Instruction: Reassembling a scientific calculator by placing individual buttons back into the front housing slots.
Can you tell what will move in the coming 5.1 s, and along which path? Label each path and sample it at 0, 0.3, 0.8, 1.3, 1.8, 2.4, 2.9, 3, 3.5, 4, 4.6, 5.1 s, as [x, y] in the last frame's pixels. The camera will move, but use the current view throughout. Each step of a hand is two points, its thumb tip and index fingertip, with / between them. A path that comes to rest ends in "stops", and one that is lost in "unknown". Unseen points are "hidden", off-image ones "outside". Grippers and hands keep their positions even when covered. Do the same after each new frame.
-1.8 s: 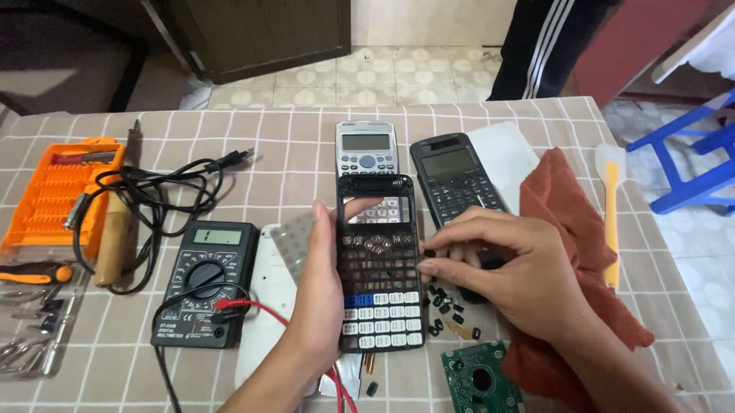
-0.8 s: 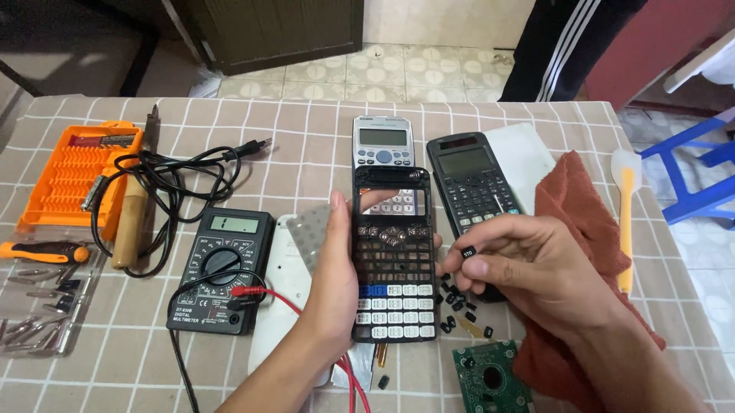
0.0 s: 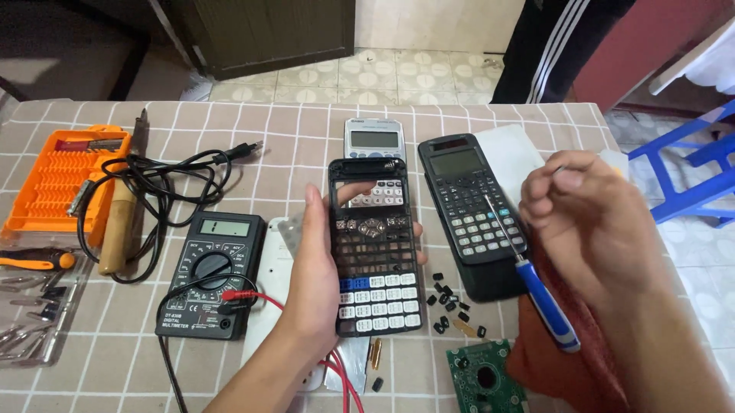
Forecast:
black calculator front housing: [376, 247] [374, 247] [375, 248] [370, 242] [364, 239] [363, 238] [364, 239] [364, 238] [366, 240] [364, 239] [341, 225] [343, 225]
small dark gray calculator button: [378, 383] [378, 383] [378, 383] [378, 383] [378, 383] [378, 383] [378, 383] [378, 383] [378, 383] [378, 383] [376, 388] [391, 346]
left hand: [311, 191]/[373, 189] [310, 190]/[374, 188] [312, 190]/[375, 189] [305, 187]/[369, 187] [298, 184]/[366, 181] [299, 184]/[367, 182] [300, 186]/[367, 183] [300, 184]/[367, 182] [302, 186]/[368, 185] [300, 184]/[366, 183] [268, 176]/[342, 169] [269, 175]/[342, 168]
right hand: [544, 188]/[546, 178] [559, 167]/[564, 168] [544, 179]/[544, 159] [462, 340]/[447, 327] [453, 297]/[443, 288] [453, 304]/[456, 304] [456, 310]/[462, 295] [467, 305]/[469, 295] [457, 310]/[456, 302] [486, 334]/[485, 328] [367, 404]/[365, 386] [384, 351]/[386, 343]

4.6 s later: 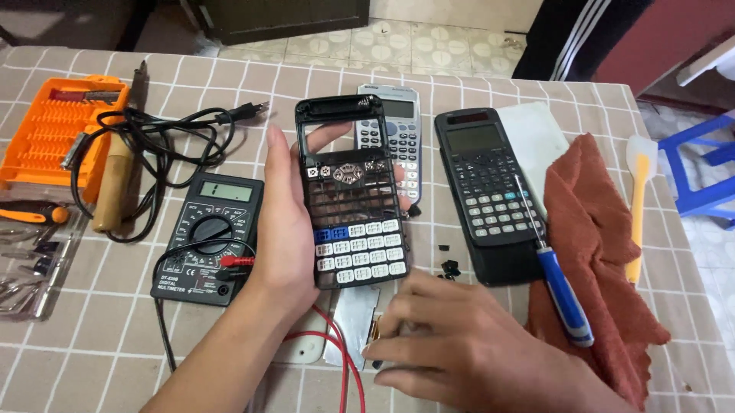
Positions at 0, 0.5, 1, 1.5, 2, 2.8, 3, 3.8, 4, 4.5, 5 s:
black calculator front housing: [350, 192] [352, 192] [349, 191] [354, 194] [356, 195] [355, 195] [356, 195] [355, 194] [351, 190] [314, 199] [340, 175]
small dark gray calculator button: [377, 364] [395, 323] stops
left hand: [275, 132]/[355, 131] [275, 131]/[355, 130] [274, 129]/[353, 129] [279, 131]/[359, 130] [281, 131]/[358, 132] [281, 131]/[360, 133] [281, 131]/[361, 134] [282, 130]/[361, 131] [270, 126]/[354, 126] [222, 142]/[317, 130] [254, 119]/[337, 110]
right hand: [369, 379]/[368, 361] [390, 327]/[392, 319] [460, 303]/[442, 294] [437, 330]/[424, 314] [435, 312]/[428, 309] [431, 316]/[427, 313] [426, 312]/[431, 318] [458, 303]/[445, 277] [467, 302]/[458, 280] [427, 257]/[413, 240] [420, 241]/[406, 225]

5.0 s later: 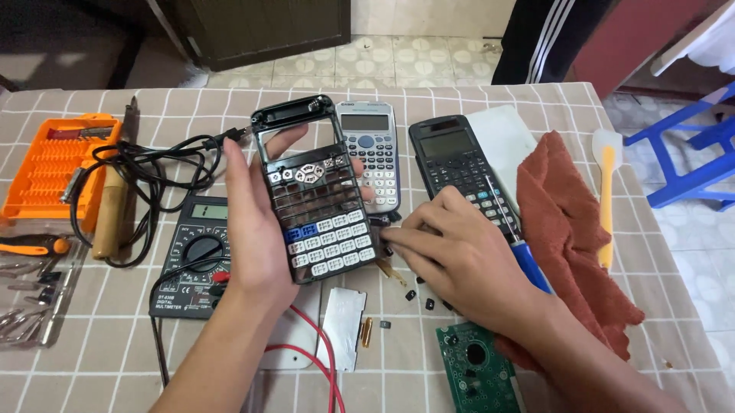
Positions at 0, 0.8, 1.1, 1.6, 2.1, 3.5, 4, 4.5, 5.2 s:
black calculator front housing: [315, 189] [345, 211] [363, 225] [373, 233] [376, 236] [371, 231] [374, 233] stops
small black calculator button: [382, 239] [420, 224] [419, 230] [400, 259] [409, 257] hidden [390, 258] [387, 262] [360, 262]
left hand: [231, 146]/[309, 131] [270, 163]/[345, 153] [294, 173]/[363, 168] [309, 180]/[381, 177] [316, 181]/[385, 179] [310, 176]/[377, 176] [310, 178]/[383, 179] stops
right hand: [396, 244]/[382, 230] [411, 239]/[412, 223] [422, 244]/[420, 222] [396, 270]/[400, 253] [405, 278]/[405, 248] [487, 192]/[485, 183] [395, 267]/[392, 250] [389, 263]/[394, 258] [366, 269]/[361, 258]

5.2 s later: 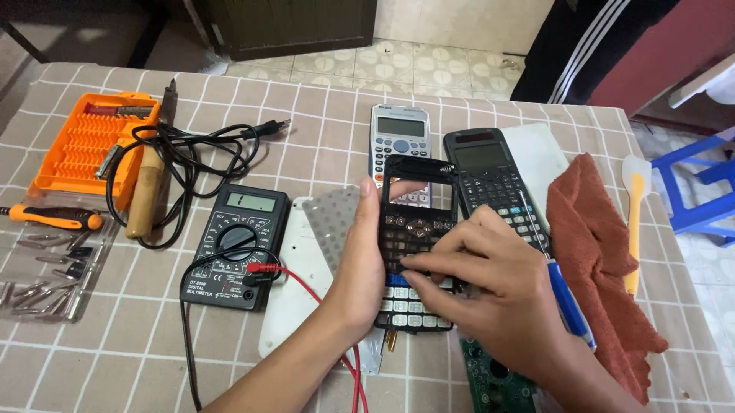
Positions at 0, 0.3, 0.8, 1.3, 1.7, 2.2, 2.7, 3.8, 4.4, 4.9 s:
black calculator front housing: [416, 243] [417, 243] [417, 243] [357, 192] [326, 179] [327, 181] [333, 182] stops
small black calculator button: [401, 266] [399, 267] [397, 266] [335, 221] [312, 205] [305, 208] [311, 209] stops
left hand: [359, 180]/[430, 186] [360, 182]/[431, 188] [359, 182]/[428, 187] [281, 138]/[366, 134] [242, 129]/[318, 120] [248, 129]/[323, 124] [256, 129]/[329, 126] [265, 132]/[335, 128] stops
right hand: [406, 273]/[402, 262] [405, 276]/[407, 257] [411, 274]/[408, 264] [538, 195]/[535, 184] [500, 308]/[496, 291] [486, 314]/[482, 308] [461, 282]/[448, 271] [462, 260]/[456, 250] [461, 271]/[457, 259] [466, 271]/[454, 251]

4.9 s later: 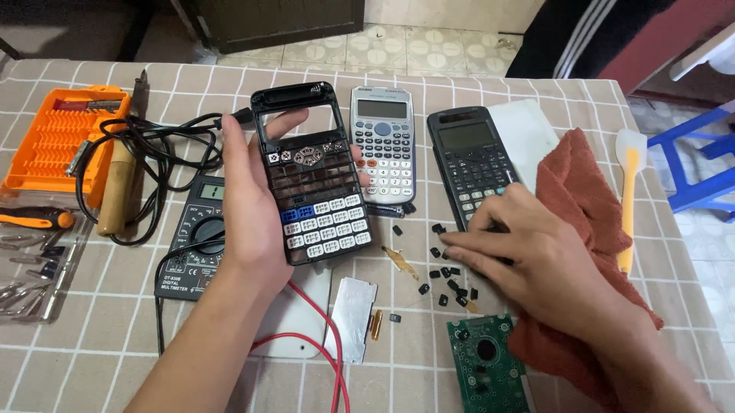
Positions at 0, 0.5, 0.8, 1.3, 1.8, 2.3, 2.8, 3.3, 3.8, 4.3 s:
right hand: [451, 259]/[439, 239] [457, 277]/[452, 272] [451, 259]/[447, 253] [450, 268]/[445, 266] [452, 262]/[435, 246] [435, 273]/[423, 260] [466, 293]/[453, 281] [459, 299]/[462, 297] [470, 305]/[469, 302] [457, 290]/[443, 281]

